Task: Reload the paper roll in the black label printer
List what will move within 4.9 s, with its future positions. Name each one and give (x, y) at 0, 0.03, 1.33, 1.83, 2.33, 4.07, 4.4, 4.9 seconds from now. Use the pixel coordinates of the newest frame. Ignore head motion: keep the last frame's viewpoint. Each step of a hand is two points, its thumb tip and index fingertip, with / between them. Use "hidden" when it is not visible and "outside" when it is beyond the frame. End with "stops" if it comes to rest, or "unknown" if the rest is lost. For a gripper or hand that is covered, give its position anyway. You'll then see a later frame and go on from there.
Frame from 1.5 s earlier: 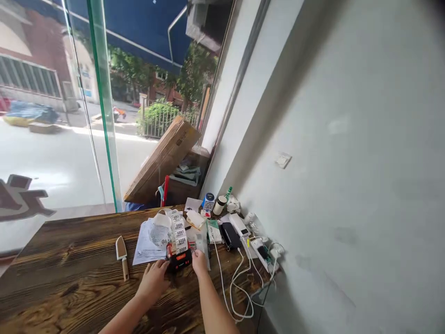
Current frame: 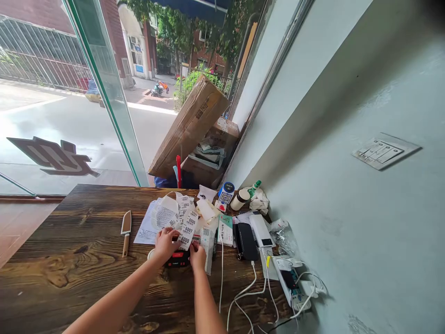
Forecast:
long strip of printed number labels: (188, 225) (188, 226) (181, 220) (181, 220) (185, 224) (142, 198) (150, 211) (143, 218)
white paper roll: (151, 254) (151, 254) (151, 254) (151, 254) (151, 254) (152, 257) (154, 268) (153, 286)
left hand: (177, 244)/(177, 235) (177, 241)/(178, 236) (168, 263)/(175, 255) (167, 268)/(176, 253) (174, 256)/(174, 238) (109, 188)/(114, 192) (146, 227)/(143, 229) (139, 237)/(136, 240)
right hand: (188, 242)/(189, 244) (188, 242)/(189, 243) (181, 241)/(184, 239) (183, 237)/(185, 238) (181, 244)/(181, 247) (147, 268)/(154, 247) (154, 263)/(159, 263) (158, 277)/(162, 280)

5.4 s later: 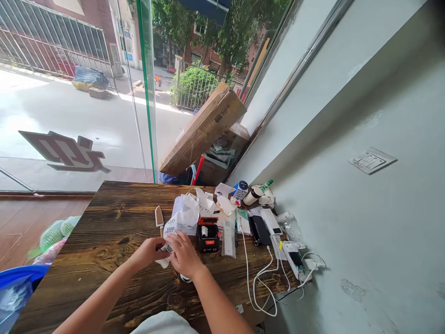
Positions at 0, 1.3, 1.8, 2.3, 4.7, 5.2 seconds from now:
long strip of printed number labels: (177, 221) (200, 213) (191, 241) (192, 236) hidden hidden
white paper roll: (186, 276) (186, 276) (189, 270) (193, 266) (239, 245) (229, 244)
small white curled end of label paper: hidden (148, 245) (162, 211) stops
right hand: (172, 256)/(166, 241) (178, 234)/(179, 237) (184, 268)/(188, 261) (188, 269)/(194, 262) (234, 249)/(230, 243) (223, 244)/(220, 241)

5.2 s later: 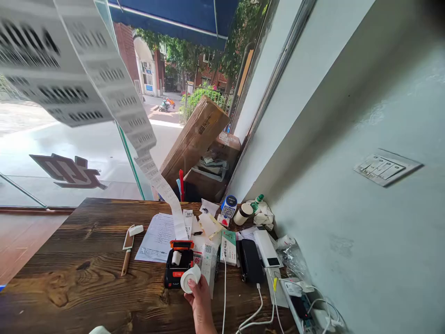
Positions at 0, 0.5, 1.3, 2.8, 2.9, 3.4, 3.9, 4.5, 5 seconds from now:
white paper roll: (191, 279) (202, 293) (185, 259) (183, 259) stops
right hand: (190, 278)/(192, 272) (199, 297)/(205, 287) (180, 259)/(190, 259) (188, 272)/(185, 272) (188, 272)/(185, 273) (187, 270)/(185, 271) stops

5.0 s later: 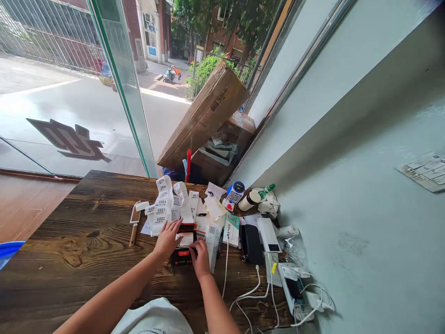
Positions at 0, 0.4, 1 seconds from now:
left hand: (179, 235)/(184, 224) (173, 250)/(183, 246) (167, 255)/(181, 245)

